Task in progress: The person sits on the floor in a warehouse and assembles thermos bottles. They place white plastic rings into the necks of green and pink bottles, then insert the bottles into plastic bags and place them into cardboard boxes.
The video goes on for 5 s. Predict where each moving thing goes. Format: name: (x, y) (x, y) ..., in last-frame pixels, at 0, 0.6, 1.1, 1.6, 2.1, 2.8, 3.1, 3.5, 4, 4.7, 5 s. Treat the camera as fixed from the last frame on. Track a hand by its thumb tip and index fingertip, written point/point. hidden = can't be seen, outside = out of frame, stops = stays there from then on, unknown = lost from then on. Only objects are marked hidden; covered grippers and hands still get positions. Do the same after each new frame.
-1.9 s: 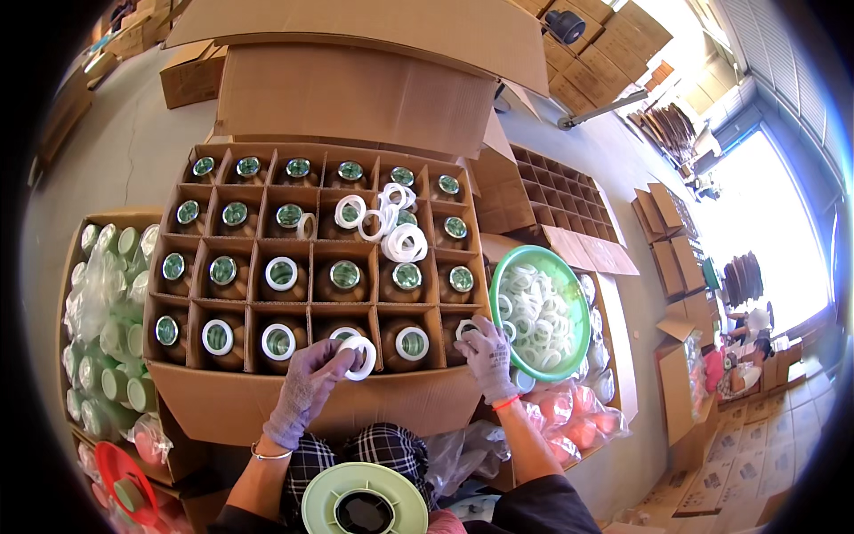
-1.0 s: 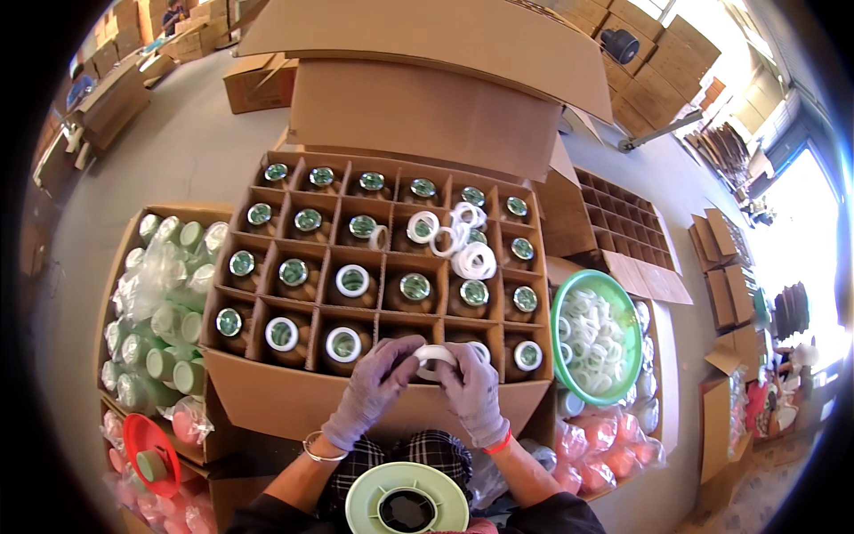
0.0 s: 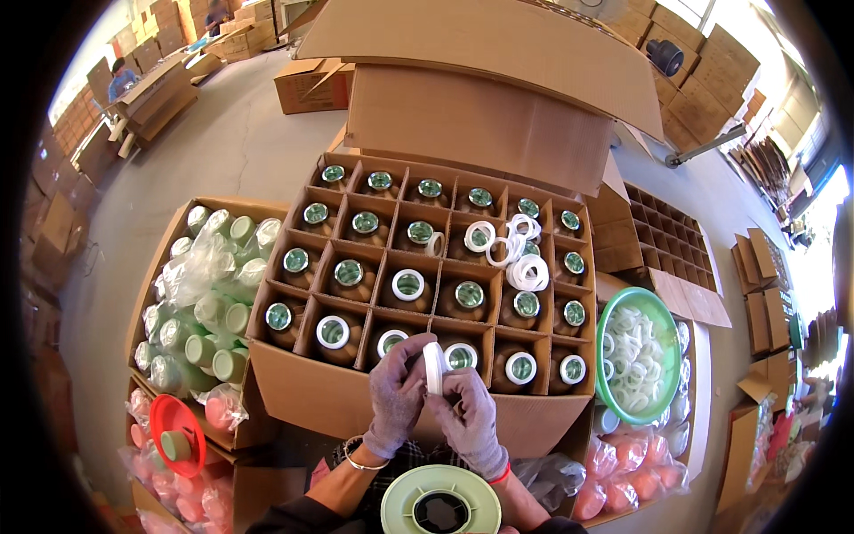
stack of white plastic rings: (434, 370) (464, 373) (439, 371) (449, 370) (425, 390) (414, 382) (401, 342) (400, 283) (346, 275) stops
white plastic ring: hidden hidden hidden hidden (325, 330) (282, 318) stops
white plastic ring: hidden hidden hidden hidden hidden hidden hidden (280, 241) (299, 261) stops
left hand: (430, 361)/(427, 341) (445, 371)/(448, 351) (434, 373)/(437, 347) (438, 364)/(438, 346) (313, 328)/(309, 324) (280, 326)/(268, 309) (389, 352)/(392, 349) (287, 261)/(287, 255) (301, 281)/(304, 263) (347, 276)/(351, 266) (446, 274)/(442, 276)
right hand: (431, 397)/(443, 391) (479, 361)/(477, 341) (455, 366)/(453, 332) (454, 362)/(454, 337) (444, 380)/(430, 359) (425, 370)/(414, 358) (409, 333)/(403, 327) (405, 273)/(401, 279) (361, 282)/(356, 275) (474, 333)/(472, 317) (541, 290)/(559, 274)

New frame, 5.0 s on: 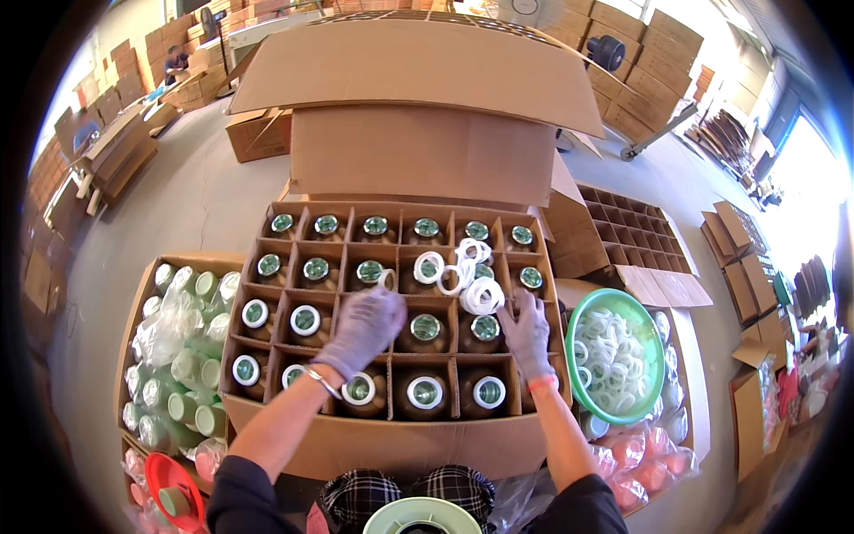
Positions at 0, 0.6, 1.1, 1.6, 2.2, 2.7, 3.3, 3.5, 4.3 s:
stack of white plastic rings: (483, 296) (468, 316) (480, 360) (485, 388) (485, 373) (426, 390) (419, 394) (431, 389) (550, 310)
white plastic ring: hidden hidden hidden hidden (455, 351) (314, 268) (318, 269) (308, 266) (316, 268)
left hand: (399, 310)/(396, 312) (453, 325)/(457, 317) (431, 322)/(434, 323) (410, 328)/(404, 321) (438, 350)/(447, 341) (310, 280)/(311, 277) (320, 282)/(320, 258) (325, 275)/(318, 253) (432, 299)/(436, 300)
right hand: (500, 310)/(517, 291) (469, 314)/(469, 299) (480, 353)/(473, 344) (486, 385)/(483, 373) (480, 375)/(480, 360) (429, 388)/(429, 386) (421, 393)/(420, 388) (433, 386)/(430, 382) (555, 318)/(555, 306)

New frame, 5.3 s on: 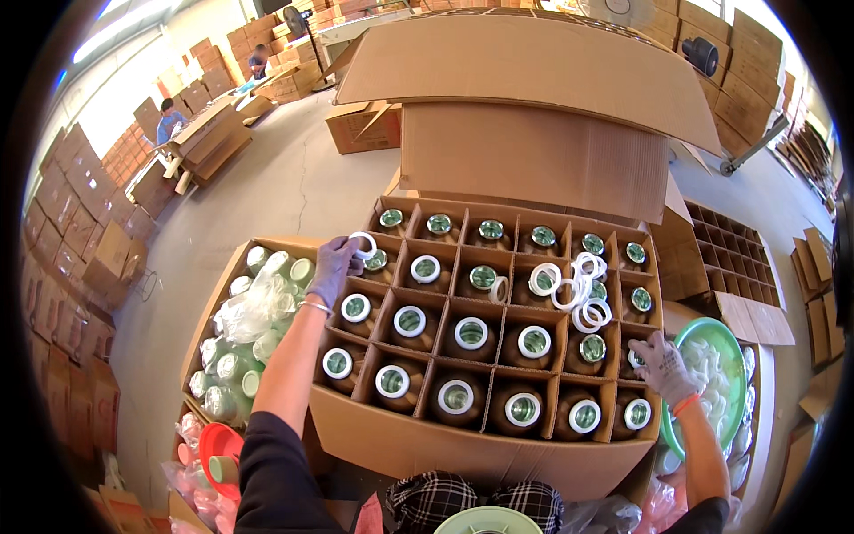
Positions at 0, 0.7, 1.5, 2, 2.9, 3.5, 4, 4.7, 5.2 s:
white plastic ring: (362, 246) (379, 259) stops
white plastic ring: (595, 312) (595, 312) (599, 312) (625, 297) (635, 299) (633, 300) (637, 294) (642, 300) (642, 300)
white plastic ring: (587, 319) (587, 319) (587, 319) (601, 318) (609, 323) (594, 350) stops
white plastic ring: hidden hidden hidden hidden hidden hidden hidden (651, 229) (635, 255)
nested white plastic rings: (544, 279) (544, 279) (544, 279) (544, 279) (544, 279) (544, 279) (544, 279) (548, 304) (557, 326)
left hand: (358, 238)/(362, 241) (366, 259)/(363, 268) (456, 269)/(458, 268) (576, 328)/(587, 318) (592, 332)/(596, 325) (580, 367)/(587, 357) (569, 317)/(566, 306) (532, 305)/(539, 301) (542, 329)/(548, 320)
right hand: (635, 376)/(632, 346) (634, 372)/(633, 345) (598, 330)/(596, 313) (625, 311)/(626, 308) (638, 297)/(637, 283) (624, 312)/(626, 288) (624, 302)/(624, 283) (650, 236)/(653, 237) (637, 269)/(632, 261)

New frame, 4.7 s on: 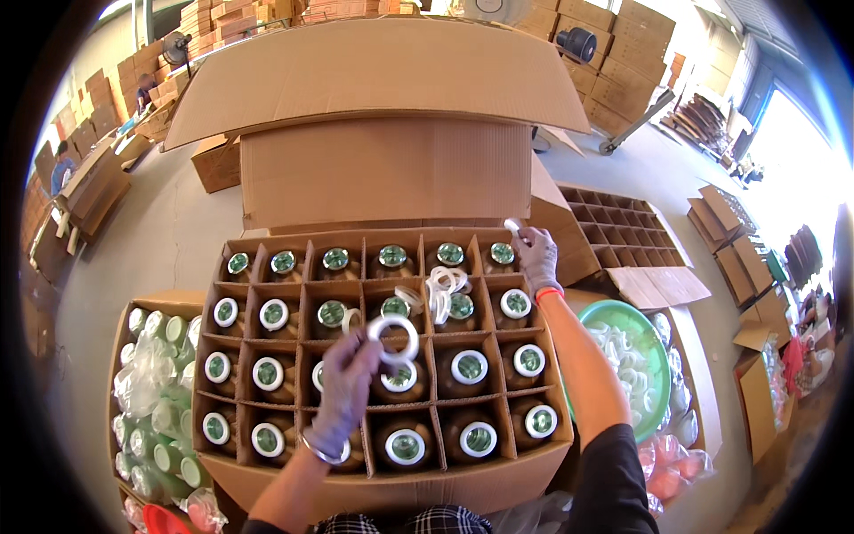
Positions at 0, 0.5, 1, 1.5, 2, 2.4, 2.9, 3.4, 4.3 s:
white plastic ring: (514, 227) (502, 257) stops
nested white plastic rings: (392, 339) (408, 359) (398, 348) (396, 381) (313, 349) (342, 364) (273, 251) (285, 262) (286, 262)
white plastic ring: hidden hidden hidden hidden hidden hidden (367, 245) (334, 243) (334, 259)
left hand: (375, 343)/(385, 336) (392, 367)/(400, 353) (384, 359)/(392, 339) (386, 385)/(395, 342) (317, 346)/(314, 325) (352, 367)/(351, 347) (270, 254)/(267, 256) (278, 265)/(273, 261) (281, 266)/(279, 259)
right hand: (513, 234)/(518, 234) (506, 270)/(501, 263) (516, 262)/(502, 252) (403, 378)/(403, 381) (441, 413)/(440, 412) (359, 356)/(351, 338) (381, 238)/(379, 244) (340, 244)/(342, 237) (333, 288)/(335, 260)

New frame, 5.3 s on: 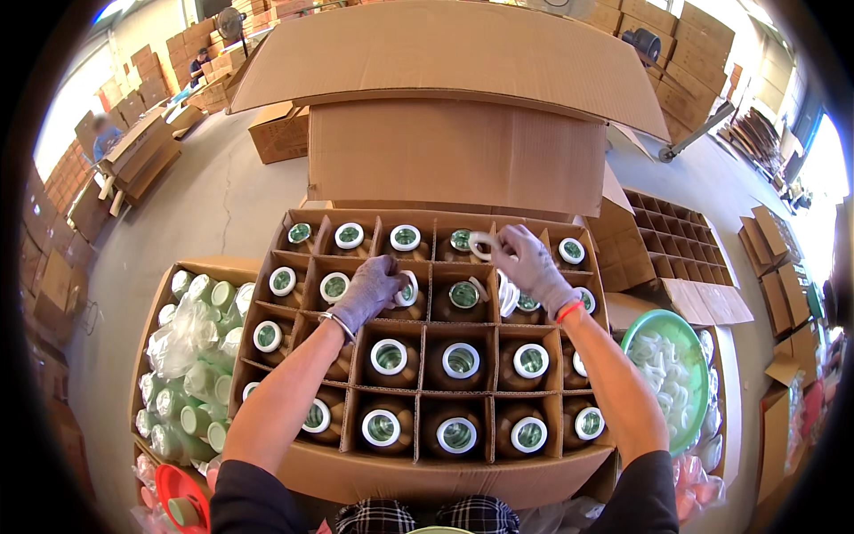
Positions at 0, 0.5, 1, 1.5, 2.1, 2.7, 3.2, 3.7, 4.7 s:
white plastic ring: (483, 246) (463, 234) (467, 238) stops
nested white plastic rings: (508, 296) (508, 296) (508, 296) (508, 296) (508, 296) (520, 291) (514, 310) (521, 314) (513, 321)
left hand: (404, 279)/(402, 278) (384, 291)/(384, 289) (389, 283)/(385, 285) (396, 291)/(393, 283) (469, 295)/(467, 284) (453, 311)/(457, 302) (457, 292)/(463, 280) (457, 286)/(461, 279) (459, 303)/(481, 290)
right hand: (493, 249)/(498, 249) (469, 223)/(466, 220) (475, 226)/(479, 222) (470, 244)/(455, 228) (489, 250)/(484, 231) (524, 285)/(525, 286) (528, 300)/(523, 302) (536, 307)/(529, 308) (526, 316)/(520, 315)

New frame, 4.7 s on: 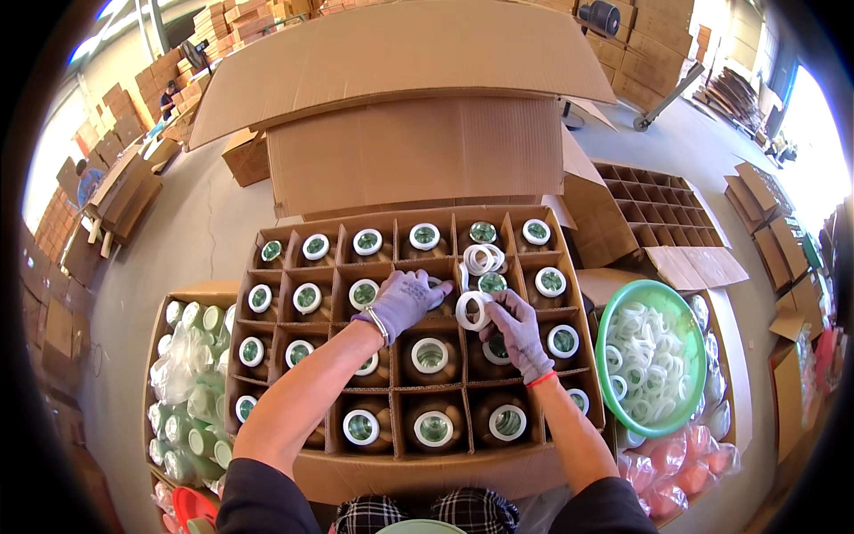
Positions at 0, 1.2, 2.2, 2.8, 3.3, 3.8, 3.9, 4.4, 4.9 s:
nested white plastic rings: (474, 310) (460, 301) (480, 240) (478, 232) stops
white plastic ring: (463, 276) (463, 276) (463, 276) (463, 276) (465, 272) (466, 268) (469, 271) (496, 282) (490, 286)
left hand: (424, 299)/(446, 283) (458, 312)/(457, 319) (273, 260)/(271, 246) (274, 250)/(267, 235) (464, 290)/(475, 275) (456, 272)/(461, 263) (461, 273)/(459, 265) (488, 274)/(480, 274) (491, 291)/(497, 267)
right hand: (488, 303)/(483, 303) (472, 315)/(470, 309) (500, 245)/(496, 238) (490, 222)/(493, 220) (477, 247)/(464, 227) (493, 264)/(493, 252) (492, 252)/(494, 240) (651, 339)/(661, 326) (537, 324)/(536, 302)

